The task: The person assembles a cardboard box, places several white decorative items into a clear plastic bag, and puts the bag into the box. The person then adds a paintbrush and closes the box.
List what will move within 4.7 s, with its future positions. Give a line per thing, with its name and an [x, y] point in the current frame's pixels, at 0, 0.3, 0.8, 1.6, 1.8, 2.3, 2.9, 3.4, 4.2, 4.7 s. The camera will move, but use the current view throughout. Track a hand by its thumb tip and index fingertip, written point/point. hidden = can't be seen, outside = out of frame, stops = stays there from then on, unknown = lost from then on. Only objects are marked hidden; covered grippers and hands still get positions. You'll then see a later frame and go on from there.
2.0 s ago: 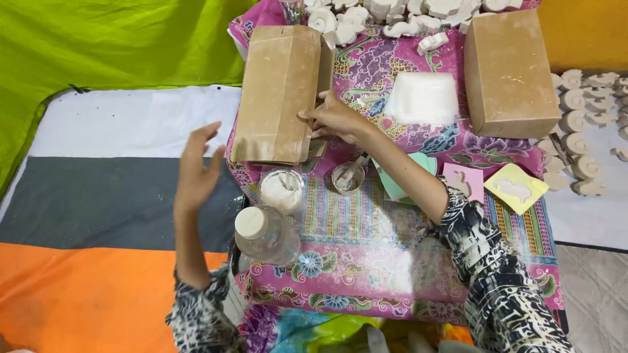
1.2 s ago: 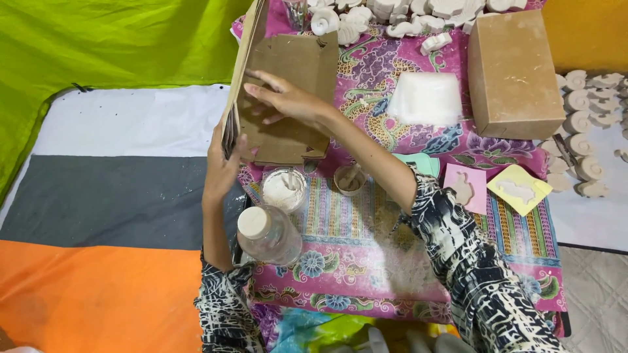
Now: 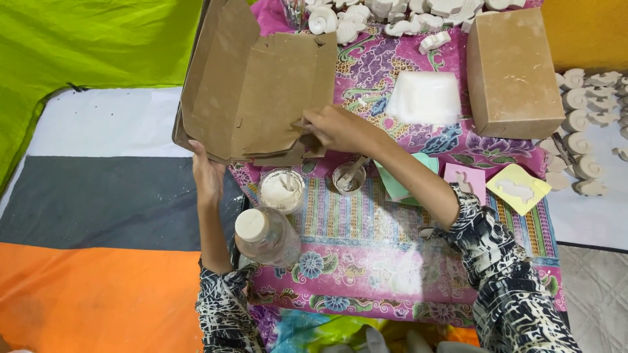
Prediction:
brown cardboard box with lid: [257, 90] [256, 92] [255, 91] [251, 81] [249, 77] [256, 66] [263, 94] [260, 91] [278, 75] [365, 53]
stack of flat cardboard box blanks: [245, 123] [245, 124] [245, 125] [260, 147] [262, 144] [251, 136] [192, 108] [189, 114] [253, 147] [277, 135]
left hand: [188, 142]/[207, 130] [185, 143]/[201, 128] [185, 142]/[197, 128] [182, 144]/[196, 126] [180, 146]/[196, 126] [204, 133]/[205, 125] [206, 138]/[208, 127] [205, 139]/[210, 126] [209, 140]/[216, 126] [251, 151]/[235, 121]
right hand: [309, 126]/[306, 124] [313, 142]/[312, 140] [316, 151]/[313, 148] [309, 116]/[309, 117] [316, 108]/[314, 112] [333, 90]/[329, 90] [335, 98]/[351, 91] [318, 115]/[328, 82] [367, 101]/[375, 74] [465, 96]/[470, 66]

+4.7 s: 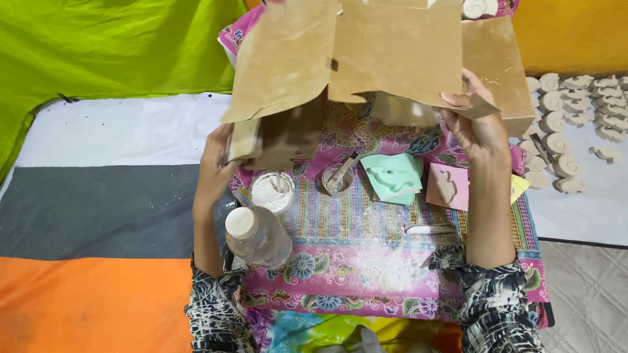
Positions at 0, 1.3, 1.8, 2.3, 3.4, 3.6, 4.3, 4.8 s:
brown cardboard box with lid: [353, 54] [396, 87] [420, 124] [410, 184] [402, 183] [402, 184] [400, 202] [405, 208]
stack of flat cardboard box blanks: [270, 132] [275, 95] stops
left hand: [245, 149]/[229, 120] [345, 164]/[286, 148] [351, 173]/[317, 150] [346, 185]/[339, 171] [327, 192]/[317, 179] [328, 191]/[318, 177] [334, 196]/[324, 196] [340, 189]/[331, 205]
right hand: [448, 94]/[452, 67] [468, 132]/[481, 95] [445, 229]/[476, 197] [428, 276]/[429, 266] [472, 257]/[470, 246] [486, 254]/[483, 244] [517, 223]/[518, 203] [466, 184]/[476, 194]

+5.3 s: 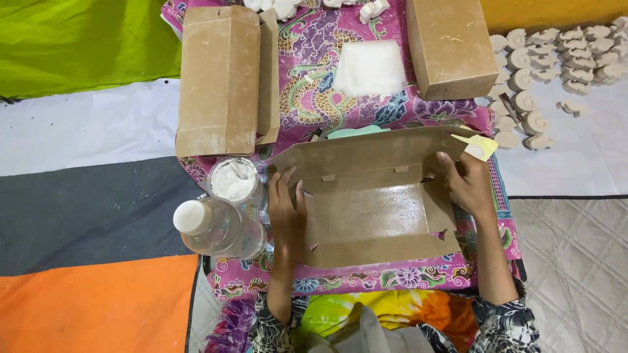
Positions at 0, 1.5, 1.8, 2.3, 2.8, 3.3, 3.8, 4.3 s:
left hand: [301, 183]/[294, 169] [320, 244]/[299, 222] [319, 246]/[302, 223] [319, 246]/[302, 222] [306, 236]/[310, 219] [301, 225]/[301, 212] [299, 202]/[290, 187] [296, 197]/[280, 189]
right hand: [438, 152]/[440, 174] [304, 215]/[288, 206] [300, 201]/[285, 194] [306, 202]/[298, 201] [314, 212]/[295, 210] [314, 224]/[318, 200] [313, 224]/[319, 208] [313, 224]/[319, 211]

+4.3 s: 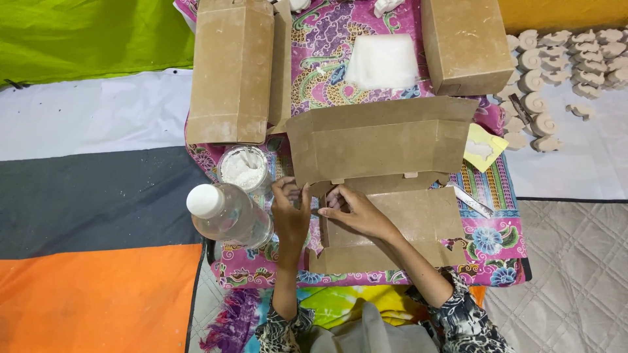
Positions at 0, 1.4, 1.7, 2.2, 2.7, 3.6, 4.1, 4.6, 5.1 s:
left hand: [307, 187]/[291, 178] [320, 187]/[316, 187] [321, 194]/[315, 186] [321, 195]/[315, 189] [321, 200]/[315, 196] [325, 207]/[312, 198] [325, 205]/[315, 194] [324, 207]/[321, 201] [323, 207]/[322, 195]
right hand: [323, 214]/[329, 203] [330, 208]/[332, 214] [329, 206]/[330, 213] [331, 206]/[331, 212] [332, 208]/[332, 217] [328, 206]/[330, 212] stops

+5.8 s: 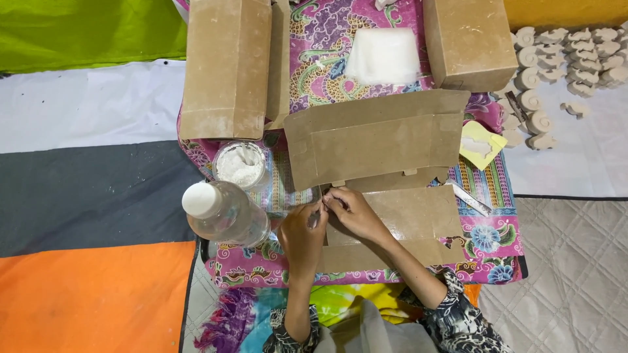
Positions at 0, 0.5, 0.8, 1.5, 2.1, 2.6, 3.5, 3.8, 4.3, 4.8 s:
left hand: [326, 207]/[320, 204] [324, 215]/[320, 212] [323, 226]/[312, 214] [326, 233]/[312, 211] [444, 229]/[426, 210] [439, 206]/[422, 193] [436, 205]/[428, 196] [431, 203]/[425, 195] [431, 202]/[426, 196] [427, 190]/[430, 177]
right hand: [329, 201]/[327, 209] [324, 203]/[327, 213] [320, 204]/[330, 217] [357, 195]/[356, 202] [451, 179]/[462, 175] [454, 177]/[458, 168] [446, 179]/[445, 173] [439, 180]/[440, 171] [441, 183]/[439, 174] [443, 188]/[442, 175]

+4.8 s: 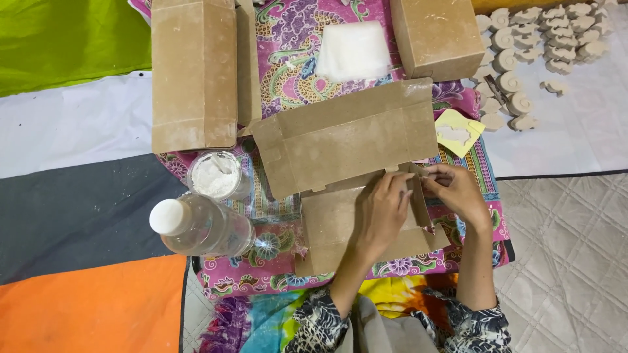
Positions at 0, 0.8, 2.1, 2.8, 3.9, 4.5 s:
left hand: [407, 188]/[409, 174] [405, 182]/[413, 182] [410, 172]/[409, 183] [444, 210]/[416, 200] [426, 214]/[428, 204] [421, 220]/[423, 211]
right hand: [423, 185]/[422, 171] [427, 178]/[423, 178] [426, 192]/[427, 191] [446, 237]/[451, 214] [439, 227]/[445, 213] [432, 213]/[432, 211]

